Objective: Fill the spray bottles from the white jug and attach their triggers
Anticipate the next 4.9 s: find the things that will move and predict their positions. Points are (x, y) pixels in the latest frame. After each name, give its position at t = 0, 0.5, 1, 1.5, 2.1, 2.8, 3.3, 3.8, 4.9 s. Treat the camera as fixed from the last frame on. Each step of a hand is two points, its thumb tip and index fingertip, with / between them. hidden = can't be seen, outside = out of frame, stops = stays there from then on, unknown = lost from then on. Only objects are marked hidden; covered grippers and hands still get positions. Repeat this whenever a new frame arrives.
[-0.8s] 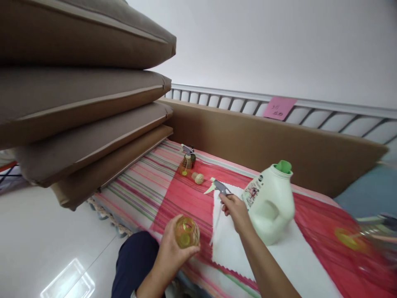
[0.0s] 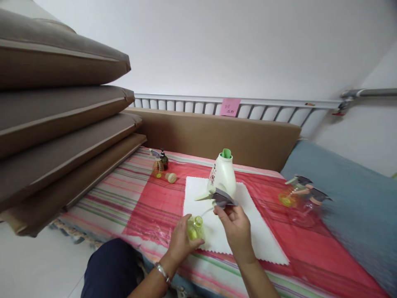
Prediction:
gray and pale green spray trigger: (218, 197) (201, 208) (199, 212) (196, 211) (194, 209) (192, 211) (191, 211) (190, 211) (188, 212)
left hand: (200, 240)/(191, 215) (202, 241)/(192, 215) (201, 239)/(192, 215) (200, 239)/(191, 215) (199, 240)/(189, 214) (193, 227)/(192, 216) (195, 223)/(193, 216) stops
right hand: (217, 206)/(220, 203) (200, 217)/(202, 214) (198, 219)/(199, 216) (195, 220)/(195, 219) (193, 220)/(195, 218) (191, 220)/(194, 215) (197, 216)/(197, 206) (195, 214)/(193, 213) (193, 215)/(191, 213)

